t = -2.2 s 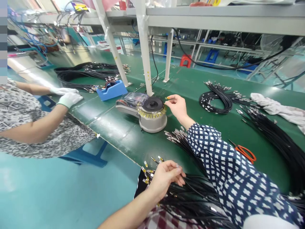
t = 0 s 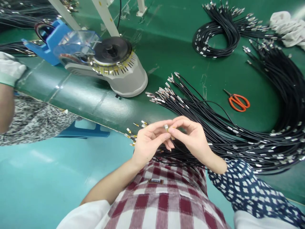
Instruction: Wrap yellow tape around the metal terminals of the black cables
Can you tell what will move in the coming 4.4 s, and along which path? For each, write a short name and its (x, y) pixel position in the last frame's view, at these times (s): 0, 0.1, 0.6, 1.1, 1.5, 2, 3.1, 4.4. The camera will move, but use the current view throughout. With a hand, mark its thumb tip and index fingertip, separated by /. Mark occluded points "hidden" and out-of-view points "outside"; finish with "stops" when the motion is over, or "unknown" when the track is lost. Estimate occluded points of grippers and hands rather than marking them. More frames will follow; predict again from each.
black cable with metal terminal: (168, 134) (168, 134) (167, 132) (170, 136) (171, 135) (169, 135) (168, 135) (155, 132)
left hand: (171, 134)/(172, 122) (170, 132)/(172, 121) (174, 135)/(165, 127) (173, 135)/(168, 136) (173, 135)/(169, 134) (174, 134)/(167, 135) (172, 135)/(170, 136) (159, 132)/(159, 138)
right hand: (169, 130)/(172, 132) (170, 129)/(172, 132) (171, 129)/(172, 131) (171, 130)/(171, 134) (171, 130)/(171, 132) (170, 129)/(170, 132) (167, 131)/(166, 131) (191, 114)/(194, 113)

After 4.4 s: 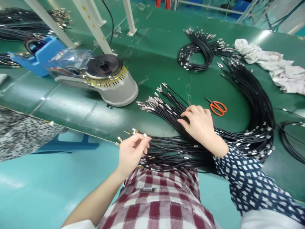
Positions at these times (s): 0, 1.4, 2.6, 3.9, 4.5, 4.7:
orange-handled scissors: (217, 107) (217, 107) (217, 107) (216, 108) (236, 111) (244, 123)
black cable with metal terminal: (145, 139) (178, 133) (168, 136) (169, 136) (186, 141) (197, 149)
left hand: (149, 138)/(149, 143) (179, 134)/(180, 130) (173, 138)/(174, 139) (169, 136)/(174, 137) (186, 142)/(187, 149) (200, 154)/(196, 157)
right hand: (178, 120)/(181, 119) (180, 135)/(181, 137) (173, 132)/(172, 133) (223, 110)/(221, 109) (235, 115)/(230, 117) (246, 129)/(232, 129)

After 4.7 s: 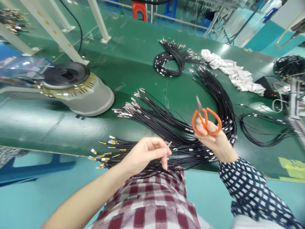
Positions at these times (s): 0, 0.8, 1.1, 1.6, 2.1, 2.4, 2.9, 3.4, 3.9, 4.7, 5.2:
orange-handled scissors: (205, 119) (201, 165) (200, 166) (199, 170) (200, 139) (190, 112) (188, 112) (185, 111) stops
black cable with metal terminal: (168, 148) (176, 159) (175, 161) (175, 167) (174, 167) (164, 161) (148, 148) (138, 146) (132, 147) stops
small piece of yellow tape: hidden hidden hidden hidden hidden hidden hidden (148, 141) (133, 145) (132, 145) (133, 141)
left hand: (170, 151)/(169, 155) (175, 160)/(175, 162) (174, 161)/(174, 164) (173, 163)/(175, 165) (169, 165)/(173, 166) (159, 161)/(164, 163) (146, 147)/(149, 150) (140, 145)/(143, 148) (134, 146)/(137, 136) (136, 147)/(138, 134) (136, 145)/(134, 137)
right hand: (206, 124)/(198, 125) (197, 168)/(207, 165) (198, 167)/(211, 166) (198, 169)/(212, 171) (192, 142)/(203, 141) (187, 117)/(195, 115) (192, 105)/(190, 105) (150, 142)/(151, 133) (134, 144)/(140, 137) (132, 142)/(140, 137) (136, 140)/(143, 136)

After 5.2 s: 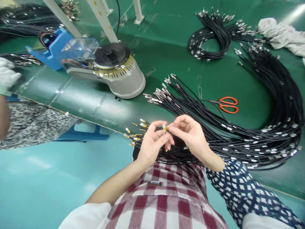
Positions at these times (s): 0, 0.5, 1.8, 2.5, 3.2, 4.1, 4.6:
black cable with metal terminal: (165, 132) (168, 134) (165, 133) (165, 137) (154, 135) stops
small piece of yellow tape: (166, 128) (167, 130) (164, 131) (164, 133) (154, 134) stops
left hand: (169, 132)/(167, 125) (171, 133)/(166, 137) (169, 133)/(167, 136) (168, 136)/(167, 139) (152, 129)/(157, 131) (150, 135)/(152, 141) (151, 134)/(151, 141)
right hand: (170, 127)/(176, 125) (169, 130)/(178, 124) (166, 127)/(177, 121) (168, 123)/(168, 115) (177, 143)/(176, 145) (159, 138)/(161, 144) (156, 137)/(157, 142)

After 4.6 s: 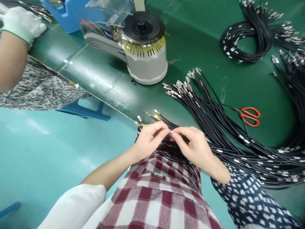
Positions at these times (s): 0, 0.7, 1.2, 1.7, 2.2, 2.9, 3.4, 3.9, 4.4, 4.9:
black cable with metal terminal: (171, 132) (172, 127) (172, 123) (174, 124) (175, 123) (168, 128) hidden hidden hidden hidden
black cable with metal terminal: hidden hidden hidden hidden hidden hidden (206, 113) (192, 113) (186, 121) (187, 129)
left hand: (169, 130)/(166, 136) (173, 125)/(169, 132) (172, 116)/(170, 128) (175, 119)/(172, 129) (178, 119)/(173, 128) (169, 126)/(160, 134) (178, 125)/(171, 131) (180, 126)/(179, 129) (178, 105)/(176, 107) (188, 131)/(187, 134)
right hand: (173, 134)/(171, 139) (173, 129)/(174, 140) (176, 126)/(175, 136) (175, 125)/(176, 134) (176, 125)/(176, 133) (185, 122)/(185, 120) (202, 114)/(205, 116) (191, 116)/(192, 117) (194, 130)/(193, 133) (193, 117)/(188, 118)

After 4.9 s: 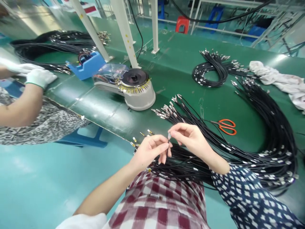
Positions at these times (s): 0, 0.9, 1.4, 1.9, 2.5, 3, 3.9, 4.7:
black cable with metal terminal: (169, 141) (157, 136) (157, 135) (156, 136) (161, 142) (161, 142) (159, 141) (160, 146)
small piece of yellow tape: hidden (150, 80) (151, 74) (148, 70) (166, 137) (161, 140) stops
left hand: (170, 143)/(171, 146) (158, 133)/(160, 138) (158, 133)/(160, 138) (158, 132)/(160, 138) (162, 142)/(163, 133) (163, 143)/(163, 134) (159, 137)/(162, 135) (162, 141)/(159, 145)
right hand: (170, 131)/(169, 133) (147, 72)/(150, 81) (152, 70)/(152, 75) (150, 77)/(150, 73) (166, 139)/(166, 140) (161, 140)/(164, 143) (160, 140)/(161, 144) (161, 138)/(161, 142)

